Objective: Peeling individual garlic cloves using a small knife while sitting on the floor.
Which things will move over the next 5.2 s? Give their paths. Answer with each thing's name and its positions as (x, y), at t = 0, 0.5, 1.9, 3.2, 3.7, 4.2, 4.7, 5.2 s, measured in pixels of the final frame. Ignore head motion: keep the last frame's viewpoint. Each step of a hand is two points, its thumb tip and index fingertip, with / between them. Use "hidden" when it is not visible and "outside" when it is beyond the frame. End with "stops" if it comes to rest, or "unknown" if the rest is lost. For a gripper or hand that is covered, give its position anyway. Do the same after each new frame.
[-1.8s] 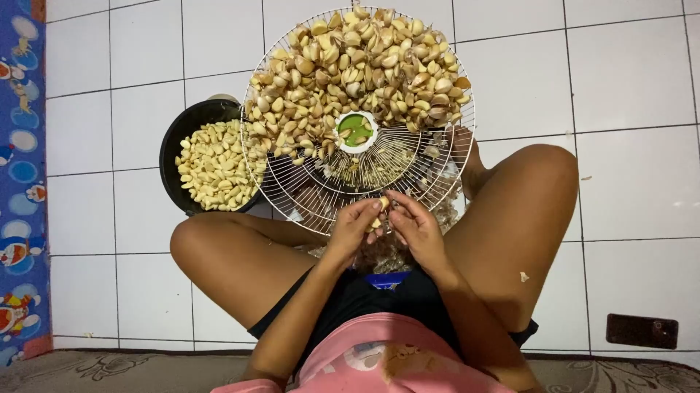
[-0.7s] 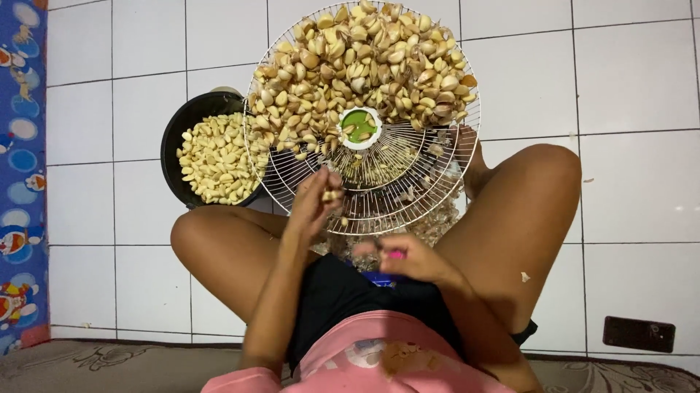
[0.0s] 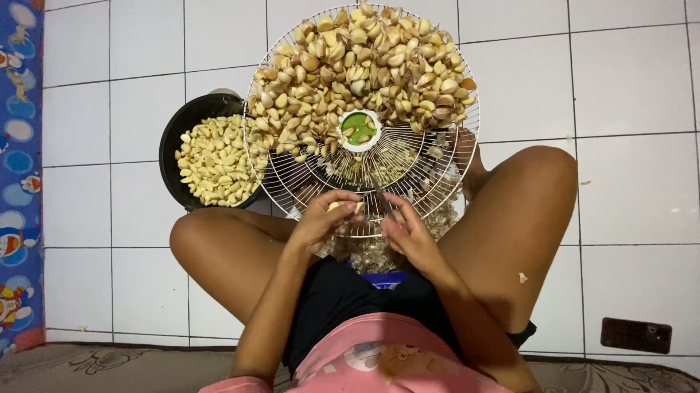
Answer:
small knife with pink handle: (384, 216) (380, 217) (386, 215) (386, 216) (387, 209) (371, 249) (383, 175) (343, 105)
small bunch of peeled garlic cloves: (336, 207) (348, 211) (357, 214) (352, 211) (268, 190) hidden hidden hidden
small garlic clove: (359, 206) (372, 205) (378, 201) (377, 207) hidden hidden hidden hidden
heap of unpeeled garlic cloves: (289, 121) (289, 121) (289, 121) (289, 121) (289, 121) (289, 121) (289, 121) (313, 102)
left hand: (352, 206)/(356, 198) (372, 209)/(368, 198) (380, 207)/(376, 197) (371, 208)/(373, 200) (283, 182)/(280, 173) (263, 131)/(261, 121) (273, 84)/(265, 75) (306, 77)/(295, 58)
right hand: (392, 221)/(384, 195) (388, 218)/(381, 197) (389, 214)/(386, 193) (387, 216)/(385, 198) (387, 216)/(384, 196) (357, 259)/(364, 255) (370, 184)/(360, 183) (334, 100)/(341, 94)

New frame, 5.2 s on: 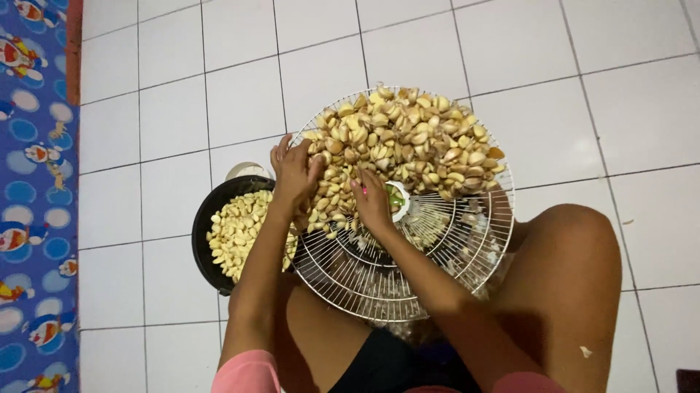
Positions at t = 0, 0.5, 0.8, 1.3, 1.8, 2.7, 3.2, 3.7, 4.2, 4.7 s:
small knife with pink handle: (360, 182) (352, 177) (349, 173) (379, 205) (406, 230) (473, 256) (461, 250) (425, 261) (418, 271) (404, 312)
heap of unpeeled garlic cloves: (332, 186) (333, 197) (340, 217) (365, 260) (387, 288) (395, 313) stops
handful of garlic cloves: hidden hidden hidden hidden hidden hidden (322, 184) (392, 238) (396, 252) (362, 249)
left hand: (323, 159)/(311, 142) (324, 169)/(317, 158) (333, 176)/(335, 171) (354, 212)/(358, 208) (379, 230)/(386, 227) (387, 280)/(404, 288) (341, 198)/(336, 188) (396, 245)/(388, 231) (386, 251)/(393, 241) (365, 249)/(367, 235)
right hand: (351, 180)/(357, 171) (344, 179)/(346, 168) (343, 181)/(343, 177) (371, 215)/(366, 210) (400, 246)/(404, 254) (460, 263)/(457, 247) (454, 252)/(446, 232) (428, 259)/(419, 239) (418, 266)/(411, 249) (410, 325)/(393, 306)

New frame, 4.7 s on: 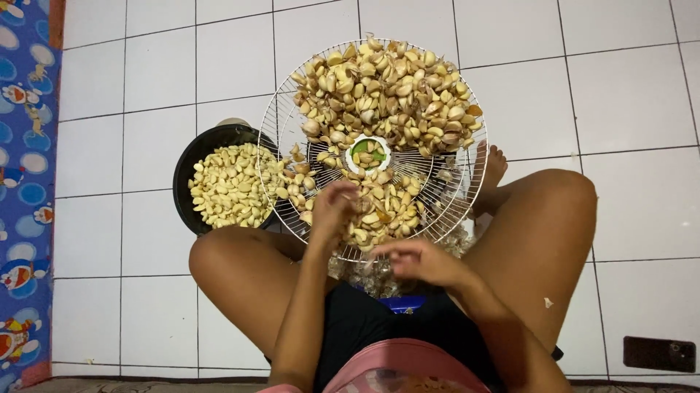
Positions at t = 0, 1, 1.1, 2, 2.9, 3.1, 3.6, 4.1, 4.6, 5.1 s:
small knife with pink handle: (385, 255) (389, 216) (389, 215) (392, 214) (385, 207) (387, 210) (388, 275) (392, 216) (395, 219) (385, 214)
handful of garlic cloves: (348, 199) (369, 213) (370, 214) (378, 207) (378, 209) (375, 213) (364, 207) (353, 201) (380, 215) (367, 218)
left hand: (351, 198)/(354, 185) (376, 212)/(371, 197) (375, 210)/(370, 199) (377, 206)/(373, 200) (371, 207)/(373, 200) (370, 208)/(374, 203) (330, 158)/(326, 149) (352, 185)/(353, 179) (373, 209)/(373, 206) (383, 216)/(377, 209)
right hand: (390, 267)/(375, 251) (390, 228)/(390, 196) (386, 231)/(388, 200) (394, 219)/(392, 198) (392, 220)/(390, 198) (386, 223)/(386, 203) (381, 291)/(371, 278) (394, 227)/(387, 202) (396, 221)/(389, 202) (388, 228)/(385, 207)

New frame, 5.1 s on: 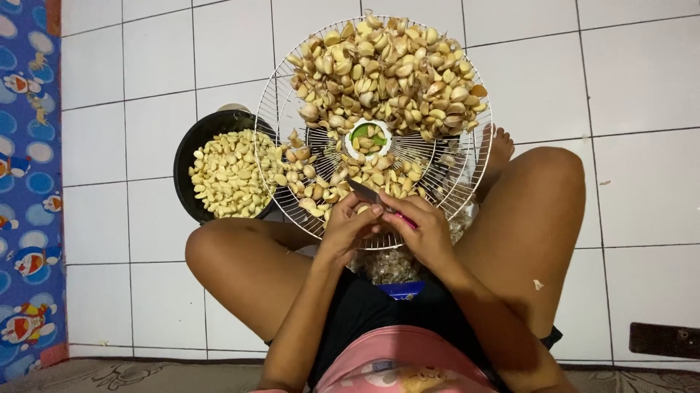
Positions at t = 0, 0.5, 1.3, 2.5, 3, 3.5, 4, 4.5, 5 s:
small knife with pink handle: (383, 205) (393, 195) (383, 250) (379, 217) (379, 217) (380, 212) (392, 205) (394, 207) (404, 196)
handful of garlic cloves: (364, 210) (383, 215) (320, 148) (362, 220) (361, 220) (361, 220) (370, 229) (381, 226) (382, 228)
left hand: (380, 208)/(375, 201) (380, 208)/(382, 195) (324, 131)/(326, 127) (382, 226)/(373, 217) (380, 230)/(373, 216) (375, 236)/(371, 219) (371, 215)/(378, 201) (378, 211)/(387, 204) (375, 208)/(390, 197)
right hand: (386, 219)/(382, 198) (395, 210)/(393, 187) (365, 265)/(362, 227) (384, 234)/(382, 204) (385, 229)/(380, 207) (392, 224)/(385, 203) (403, 216)/(398, 196) (395, 218)/(397, 196) (412, 211)/(411, 189)

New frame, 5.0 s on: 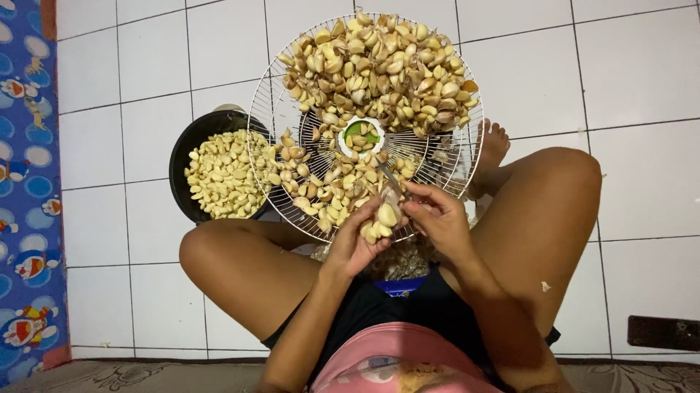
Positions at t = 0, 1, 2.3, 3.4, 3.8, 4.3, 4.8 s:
small knife with pink handle: (401, 191) (385, 253) (389, 206) (379, 264) (379, 203) stops
handful of garlic cloves: (380, 223) hidden (363, 218) (311, 148) (361, 214) (361, 220) (363, 221)
left hand: (372, 203)/(388, 192) (307, 137)/(303, 134) (365, 188)/(371, 189) (324, 148)/(317, 141) (356, 183)/(366, 185) (363, 190)/(367, 196) (362, 194)/(365, 201)
right hand: (409, 206)/(408, 183) (372, 268)/(354, 226) (391, 211)/(384, 190) (365, 284)/(354, 244) (380, 217)/(382, 180) (377, 220)/(379, 187) (373, 218)/(378, 189)

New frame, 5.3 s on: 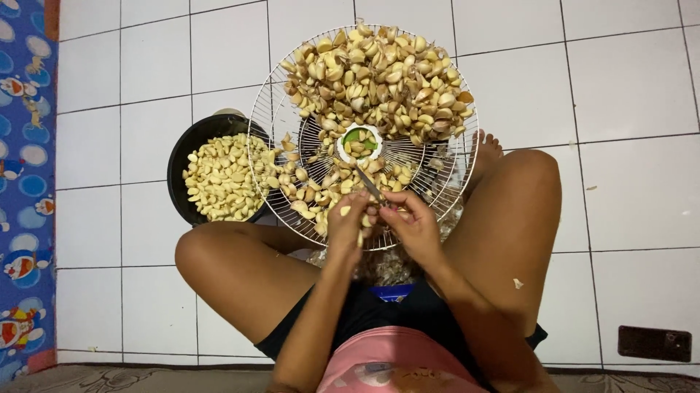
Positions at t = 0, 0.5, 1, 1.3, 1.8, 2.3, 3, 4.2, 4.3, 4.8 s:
small knife with pink handle: (378, 196) (382, 201) (387, 200) (392, 197) (426, 211) (391, 262) (369, 283) (394, 206) (394, 207) (389, 216)
handful of garlic cloves: (360, 221) (360, 219) (367, 219) (370, 221) (369, 222) (283, 195) hidden hidden hidden hidden
left hand: (364, 190)/(366, 196) (368, 190)/(370, 194) (374, 202)/(378, 203) (375, 213)/(384, 200) (361, 202)/(373, 195) (271, 166)/(291, 162) (310, 159)/(312, 151) (377, 203)/(378, 194) (384, 206)/(378, 189) (379, 201)/(373, 195)
right hand: (379, 205)/(381, 187) (386, 217)/(388, 188) (394, 211)/(391, 192) (401, 208)/(397, 190) (426, 193)/(423, 177) (399, 270)/(372, 250) (377, 299)/(371, 285) (399, 208)/(391, 190) (399, 205)/(391, 188) (391, 209)/(386, 188)

